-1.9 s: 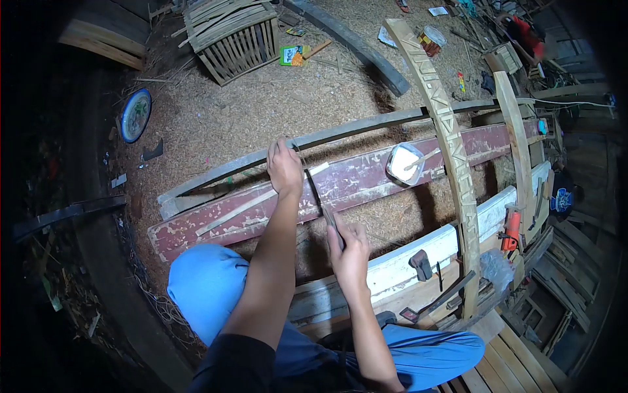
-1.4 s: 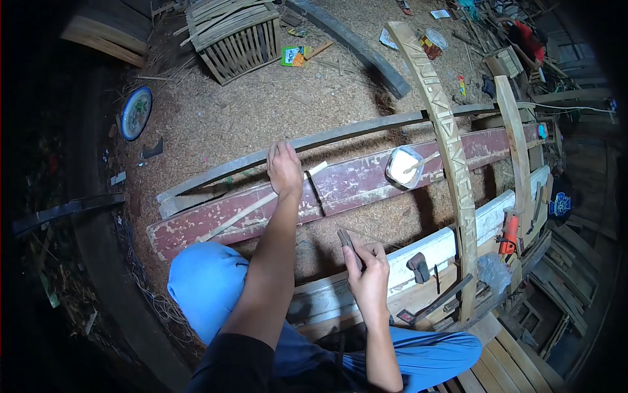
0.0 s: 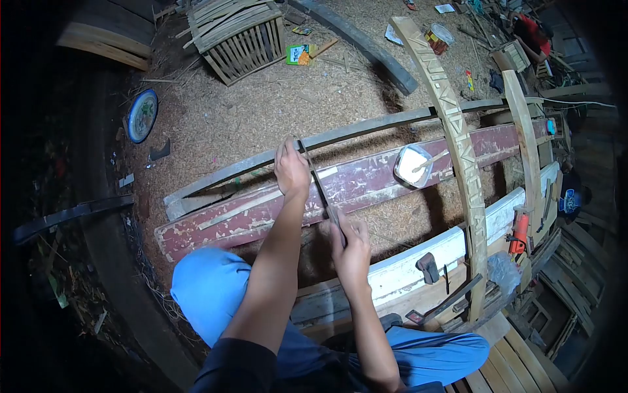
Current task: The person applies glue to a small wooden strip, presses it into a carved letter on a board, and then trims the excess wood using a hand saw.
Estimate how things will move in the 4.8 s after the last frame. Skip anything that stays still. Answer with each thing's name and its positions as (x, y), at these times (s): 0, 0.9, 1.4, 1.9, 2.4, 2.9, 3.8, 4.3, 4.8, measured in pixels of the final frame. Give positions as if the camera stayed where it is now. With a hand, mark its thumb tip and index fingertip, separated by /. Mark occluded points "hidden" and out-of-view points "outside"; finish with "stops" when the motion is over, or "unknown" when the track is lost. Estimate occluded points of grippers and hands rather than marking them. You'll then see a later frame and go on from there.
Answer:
hand saw: (327, 200) (330, 211) (347, 230) (336, 218) (321, 187) (345, 222) (337, 221) (327, 197) (321, 186)
right hand: (336, 225)/(340, 209) (338, 232)/(344, 215) (358, 256)/(365, 244) (344, 243)/(350, 227) (329, 209)/(336, 196) (359, 247)/(364, 237) (347, 246)/(353, 233) (333, 217)/(339, 205) (330, 210)/(335, 196)

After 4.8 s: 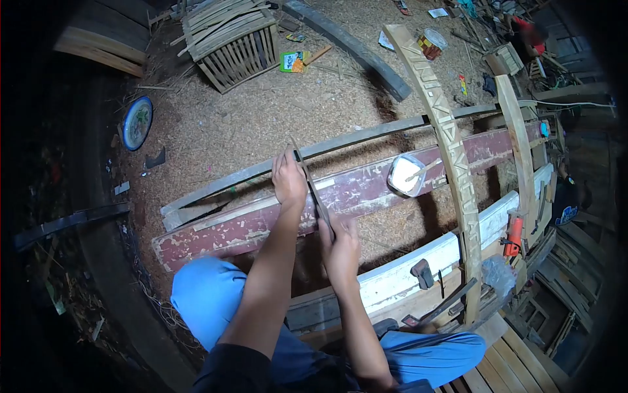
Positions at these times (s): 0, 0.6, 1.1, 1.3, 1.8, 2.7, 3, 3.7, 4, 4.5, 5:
hand saw: (316, 198) (330, 239) (338, 224) (344, 238) (330, 228) (315, 193) (329, 229) (332, 236) (315, 196) (312, 186) (316, 187)
right hand: (325, 222)/(329, 208) (337, 263)/(341, 251) (346, 248)/(352, 236) (354, 258)/(359, 248) (336, 251)/(343, 238) (323, 215)/(328, 202) (334, 253)/(341, 242) (339, 256)/(344, 245) (320, 214)/(329, 205) stops

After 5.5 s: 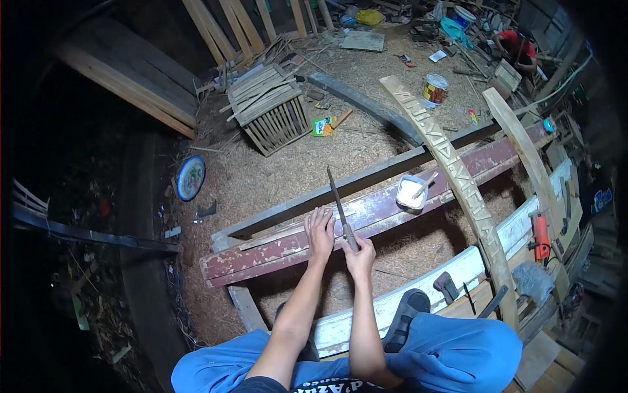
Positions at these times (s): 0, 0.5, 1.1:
hand saw: (341, 211) (357, 204) (350, 212)
right hand: (343, 237)/(354, 229) (358, 233)/(369, 226) (351, 236)/(361, 229)

